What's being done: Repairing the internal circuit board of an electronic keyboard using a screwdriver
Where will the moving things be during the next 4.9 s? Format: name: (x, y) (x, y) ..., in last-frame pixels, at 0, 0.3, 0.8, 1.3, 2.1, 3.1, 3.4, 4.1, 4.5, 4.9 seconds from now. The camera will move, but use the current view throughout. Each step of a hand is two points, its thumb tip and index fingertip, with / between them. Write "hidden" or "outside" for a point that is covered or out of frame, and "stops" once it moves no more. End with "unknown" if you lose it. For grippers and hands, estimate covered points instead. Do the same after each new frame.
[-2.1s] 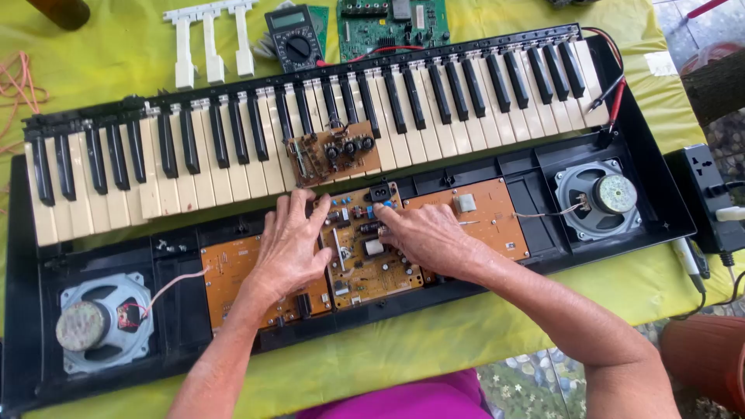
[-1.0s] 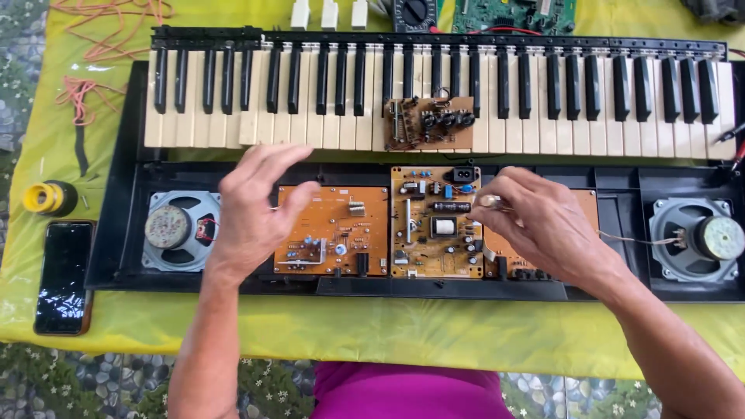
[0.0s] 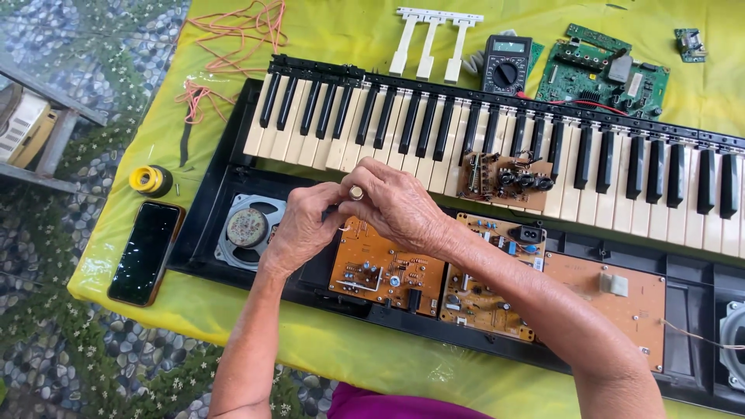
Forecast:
left hand: (353, 203)/(355, 205) (359, 205)/(351, 204) (352, 211)/(346, 209) (354, 203)/(345, 208) (331, 208)/(340, 211) (330, 208)/(324, 218) (337, 201)/(333, 209) (332, 207)/(334, 205) (339, 209)/(341, 207) (341, 209)/(342, 208)
right hand: (339, 206)/(350, 195) (338, 206)/(349, 199) (340, 207)/(347, 201) (339, 194)/(353, 191) (324, 205)/(333, 200) (335, 188)/(339, 193) (342, 184)/(344, 187) (331, 189)/(327, 180) (327, 187)/(331, 188) (328, 205)/(323, 201)

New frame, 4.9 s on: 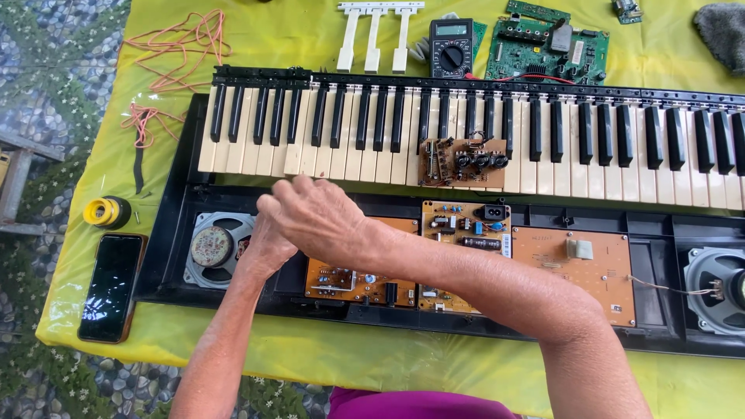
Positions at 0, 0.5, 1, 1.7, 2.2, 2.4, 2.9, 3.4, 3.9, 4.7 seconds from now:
left hand: (310, 213)/(311, 212) (314, 211)/(314, 211) (330, 206)/(330, 206) (362, 211)/(364, 215) (365, 212)/(362, 217) (364, 214)/(361, 220) (364, 212)/(356, 222) (363, 214)/(368, 215) (361, 210)/(358, 217) (362, 212)/(365, 203)
right hand: (290, 212)/(285, 208) (297, 199)/(298, 198) (364, 183)/(337, 171) (379, 200)/(364, 199) (375, 208)/(366, 200) (363, 208)/(366, 200) (354, 200)/(361, 199) (360, 203)/(338, 199) (357, 189)/(363, 184) (361, 191)/(351, 184)

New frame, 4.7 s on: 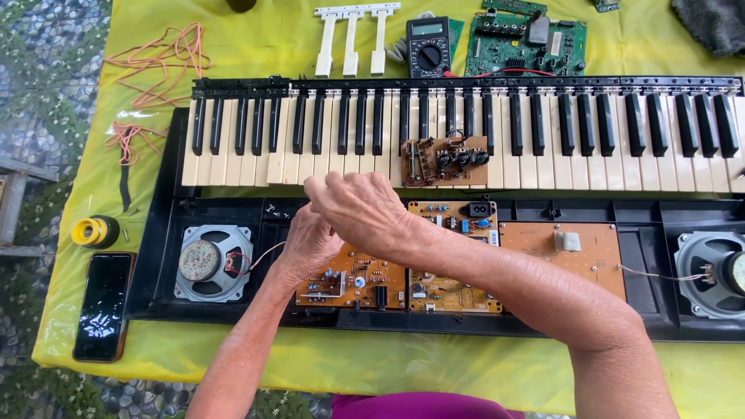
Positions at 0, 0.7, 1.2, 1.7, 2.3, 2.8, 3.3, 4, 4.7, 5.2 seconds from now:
left hand: (344, 219)/(346, 210) (349, 225)/(349, 220) (327, 209)/(323, 214) (332, 198)/(339, 193) (399, 224)/(399, 224) (395, 223)/(395, 226) (401, 220)/(399, 226) (404, 219)/(398, 225) (398, 225)/(397, 226) (394, 219)/(399, 214)
right hand: (336, 199)/(326, 193) (351, 195)/(338, 193) (389, 198)/(381, 184) (400, 202)/(391, 190) (411, 215)/(404, 206) (406, 215)/(402, 204) (393, 202)/(410, 202) (395, 199)/(409, 207) (394, 205)/(387, 204) (399, 207)/(382, 205)

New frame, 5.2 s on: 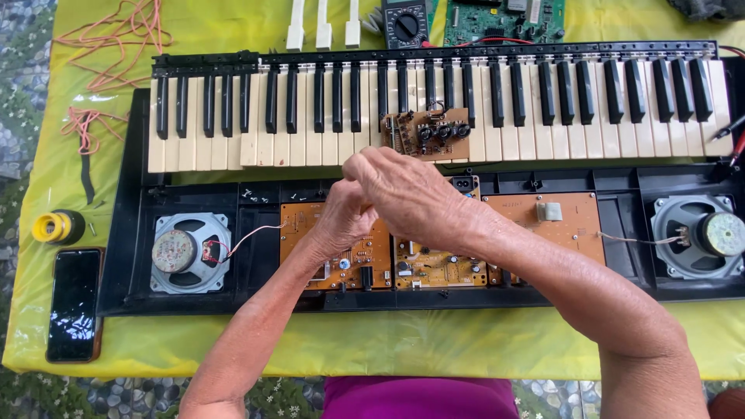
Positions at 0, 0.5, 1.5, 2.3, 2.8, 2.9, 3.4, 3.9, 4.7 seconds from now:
small screwdriver with a pale clear handle: hidden hidden hidden (406, 200) (376, 197) (371, 200) hidden hidden hidden
left hand: (376, 197)/(380, 192) (375, 198)/(376, 200) (375, 203)/(379, 194) (380, 193)/(376, 197) (302, 184)/(299, 182) (298, 177)/(306, 175) (338, 239)/(338, 236) (328, 239)/(327, 237) (325, 234)/(321, 242)
right hand: (378, 182)/(360, 181) (384, 176)/(370, 175) (374, 196)/(371, 193) (424, 193)/(413, 174) (386, 197)/(375, 179) (382, 203)/(371, 186) (347, 227)/(335, 225) (332, 235)/(329, 232) (310, 217)/(308, 218)

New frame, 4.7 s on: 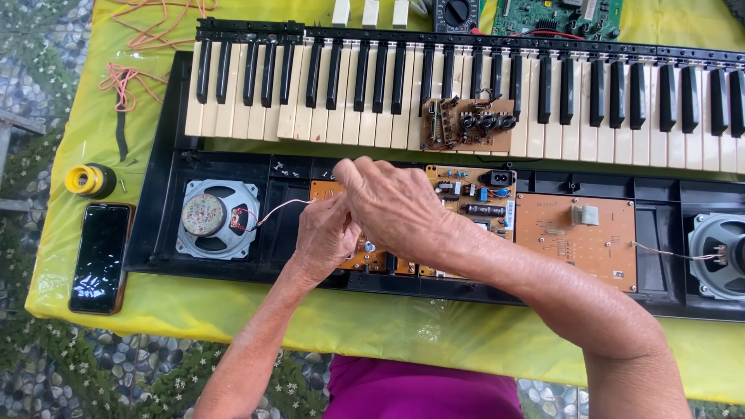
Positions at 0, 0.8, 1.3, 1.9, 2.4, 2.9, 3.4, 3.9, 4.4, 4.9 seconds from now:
left hand: (358, 212)/(354, 220) (354, 215)/(351, 214) (356, 213)/(353, 212) (355, 206)/(354, 204) (360, 204)/(356, 207) (344, 188)/(339, 191) (328, 163)/(348, 156) (402, 232)/(398, 234) (402, 223)/(390, 231) (398, 226)/(391, 232)
right hand: (353, 191)/(352, 191) (358, 193)/(347, 194) (352, 188)/(352, 189) (354, 195)/(347, 197) (358, 202)/(344, 196) (413, 171)/(377, 163) (396, 176)/(396, 173) (402, 221)/(409, 217) (402, 218)/(407, 216) (407, 217)/(411, 223)

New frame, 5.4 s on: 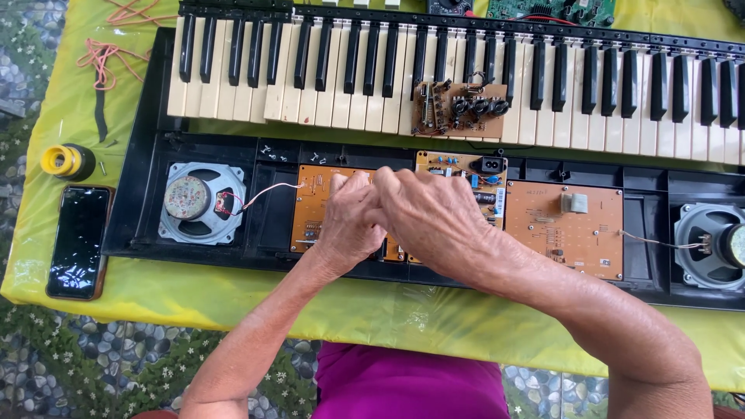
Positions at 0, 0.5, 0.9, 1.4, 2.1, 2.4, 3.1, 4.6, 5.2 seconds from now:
small screwdriver with a pale clear handle: hidden hidden hidden hidden hidden (414, 175) (308, 203) hidden hidden
left hand: (384, 207)/(379, 219) (383, 209)/(374, 213) (378, 214)/(370, 214) (375, 215)/(372, 211) (385, 212)/(375, 215) (333, 146)/(324, 153) (309, 208)/(314, 204) (289, 201)/(295, 206) (283, 209)/(287, 211)
right hand: (386, 204)/(394, 204) (392, 204)/(378, 205) (379, 205)/(372, 203) (386, 224)/(370, 204) (396, 206)/(396, 203) (427, 173)/(426, 162) (313, 199)/(315, 196) (287, 182)/(293, 186) (269, 195)/(255, 192)

